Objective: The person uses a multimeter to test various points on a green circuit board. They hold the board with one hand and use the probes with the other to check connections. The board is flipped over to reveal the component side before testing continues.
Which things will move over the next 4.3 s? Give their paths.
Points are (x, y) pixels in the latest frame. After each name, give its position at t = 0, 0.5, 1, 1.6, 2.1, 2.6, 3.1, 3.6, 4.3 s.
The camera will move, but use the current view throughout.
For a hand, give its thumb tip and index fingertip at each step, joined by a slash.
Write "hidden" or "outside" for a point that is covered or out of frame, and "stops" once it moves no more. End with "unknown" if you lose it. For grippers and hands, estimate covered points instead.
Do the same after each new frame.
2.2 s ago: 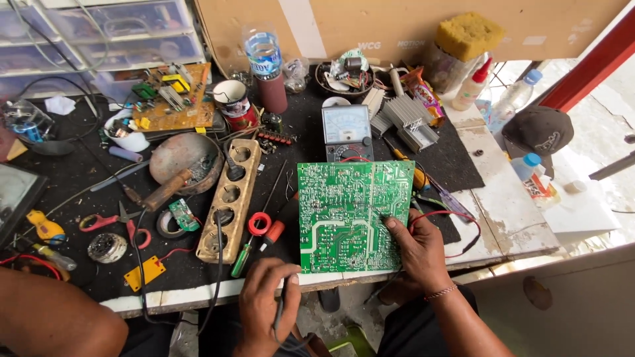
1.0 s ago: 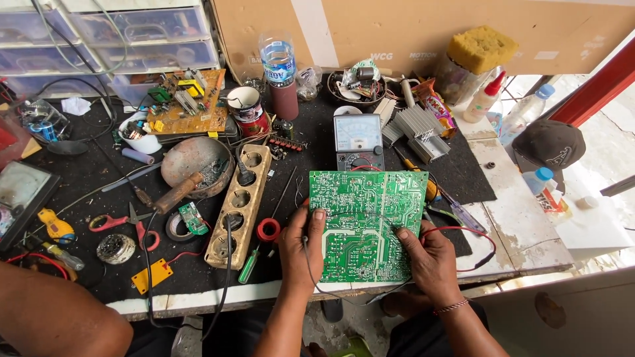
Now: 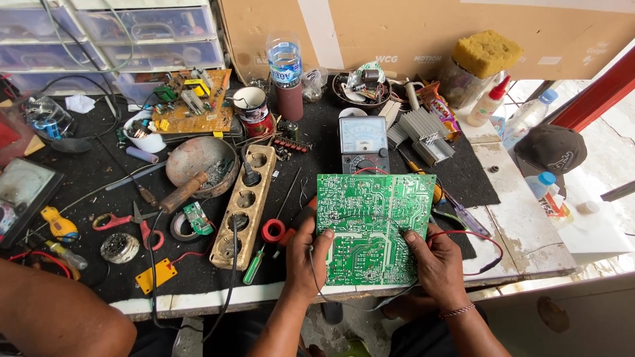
green circuit board: (373, 229) (375, 231) (376, 229) (379, 228) (381, 226) (381, 225) (378, 226) (378, 223) (378, 215)
black multimeter probe: (311, 255) (317, 260) (322, 256) (320, 255) (317, 256) (314, 251) (323, 251) (324, 246) (317, 255)
left hand: (330, 233)/(335, 224) (349, 235)/(337, 244) (347, 225)/(336, 241) (348, 226)/(338, 240) (337, 233)/(334, 244) (328, 228)/(336, 237) (359, 230)/(343, 219) (361, 241)/(338, 213) (341, 243)/(326, 194)
right hand: (409, 235)/(404, 228) (408, 230)/(409, 235) (409, 229)/(411, 234) (409, 230)/(410, 232) (411, 232)/(412, 233) (412, 233)/(413, 235) (407, 241)/(414, 234) (395, 242)/(411, 225) (409, 235)/(426, 206)

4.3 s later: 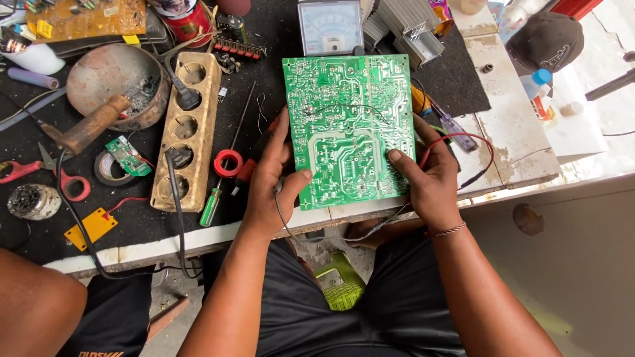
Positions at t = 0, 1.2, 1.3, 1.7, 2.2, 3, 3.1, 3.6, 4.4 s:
red multimeter probe: (425, 157) (425, 155) (425, 155) (427, 157) (425, 157) (374, 187) (368, 191) (361, 199) (366, 193)
black multimeter probe: (279, 186) (288, 194) (287, 193) (286, 188) (274, 192) (278, 188) (281, 188) (292, 194) (294, 193)
left hand: (307, 170)/(284, 109) (317, 189)/(290, 109) (317, 189)/(289, 109) (315, 177)/(288, 109) (310, 176)/(281, 124) (303, 171)/(286, 133) (305, 170)/(285, 134) (310, 172)/(288, 133) (312, 168)/(289, 128)
right hand: (388, 153)/(408, 116) (388, 149)/(409, 112) (389, 148)/(410, 111) (386, 150)/(411, 109) (385, 149)/(410, 111) (361, 189)/(358, 171) (344, 196)/(347, 180) (346, 199)/(351, 191) (349, 194)/(355, 187)

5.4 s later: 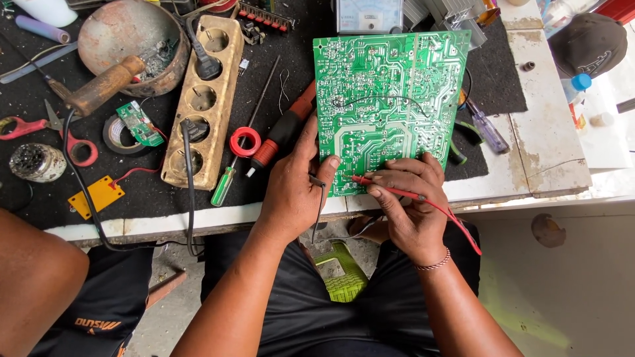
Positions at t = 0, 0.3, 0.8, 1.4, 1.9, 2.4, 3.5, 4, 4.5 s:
red multimeter probe: (391, 189) (391, 190) (390, 188) (393, 186) (390, 188) (394, 185) (390, 184) (390, 178) (388, 176)

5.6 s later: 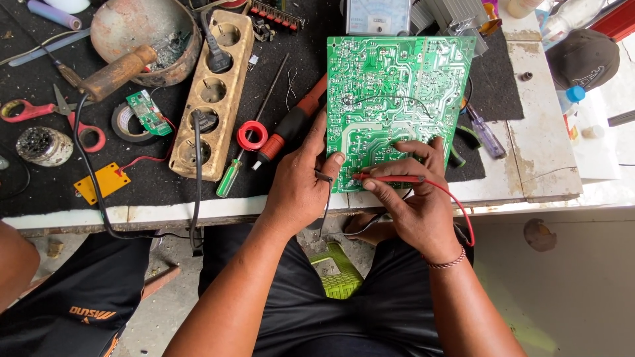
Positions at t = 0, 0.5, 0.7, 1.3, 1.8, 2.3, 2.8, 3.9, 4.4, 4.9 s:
green circuit board: (397, 113) (398, 112) (398, 112) (397, 113) (398, 112) (402, 113) (408, 117) (413, 125) (441, 192) (416, 230)
red multimeter probe: (391, 178) (396, 177) (396, 176) (397, 180) (398, 178) (395, 180) (454, 179) (463, 182) (487, 162) (481, 189)
black multimeter probe: (323, 177) (324, 176) (323, 175) (323, 176) (322, 175) (324, 177) (318, 177) (321, 205) (331, 224) (327, 226)
left hand: (342, 152)/(326, 106) (341, 152)/(326, 107) (341, 152)/(326, 107) (342, 151)/(326, 107) (342, 152)/(327, 108) (343, 154)/(327, 108) (345, 161)/(333, 112) (354, 176)/(345, 136) (345, 180)/(361, 158) (335, 185)/(346, 177)
right hand: (366, 181)/(376, 175) (371, 180)/(379, 177) (372, 180)/(380, 176) (374, 183)/(383, 179) (373, 181)/(382, 177) (370, 182)/(380, 177) (455, 181)/(462, 158) (388, 185)/(479, 130) (415, 181)/(477, 164) (445, 223)/(465, 198)

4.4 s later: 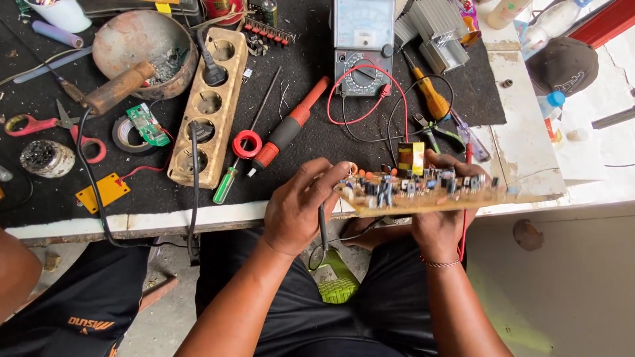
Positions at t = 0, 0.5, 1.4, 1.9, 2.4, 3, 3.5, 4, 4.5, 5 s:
green circuit board: (427, 193) (405, 231) (395, 129) (385, 124) (381, 122) (383, 124) (382, 123) stops
red multimeter probe: (468, 164) (467, 190) (461, 169) (460, 163) (408, 165) (407, 166) (405, 165) (405, 162) stops
black multimeter probe: (323, 226) (320, 228) (319, 222) (327, 208) (328, 204) (324, 203) (331, 205) (323, 208) (322, 208) (305, 207)
left hand: (336, 184)/(349, 162) (327, 189)/(337, 181) (349, 179)/(323, 141) (336, 159)/(320, 139) (334, 156)/(319, 134) (335, 161)/(310, 117) (348, 171)/(312, 118) (338, 179)/(311, 118) (337, 177)/(312, 119) (323, 193)/(315, 124)
right hand: (403, 184)/(459, 166) (434, 224)/(453, 199) (409, 167)/(442, 142) (409, 153)/(449, 129) (362, 185)/(383, 159) stops

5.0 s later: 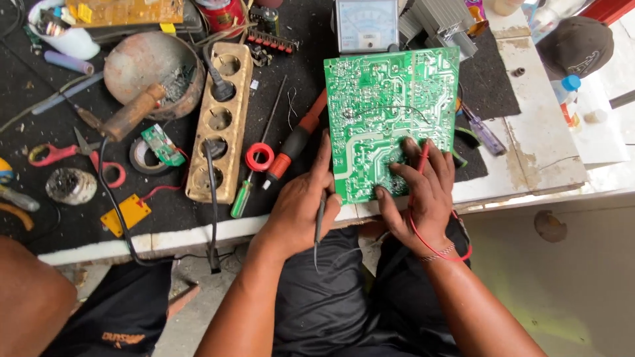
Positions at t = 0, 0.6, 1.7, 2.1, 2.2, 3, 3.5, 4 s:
green circuit board: (392, 125) (390, 118) (402, 122) (399, 123) (399, 119) (405, 115) stops
red multimeter probe: (422, 165) (422, 162) (433, 168) (447, 203) (403, 195) (397, 197) stops
black multimeter probe: (320, 218) (322, 226) (342, 229) (343, 230) (343, 226) (346, 224) stops
left hand: (337, 202)/(325, 135) (336, 189)/(329, 134) (342, 185)/(332, 136) stops
right hand: (376, 190)/(392, 166) (387, 182)/(395, 165) (394, 186)/(406, 162) (411, 188)/(402, 166) (386, 196)/(385, 175) (380, 189)/(379, 184) stops

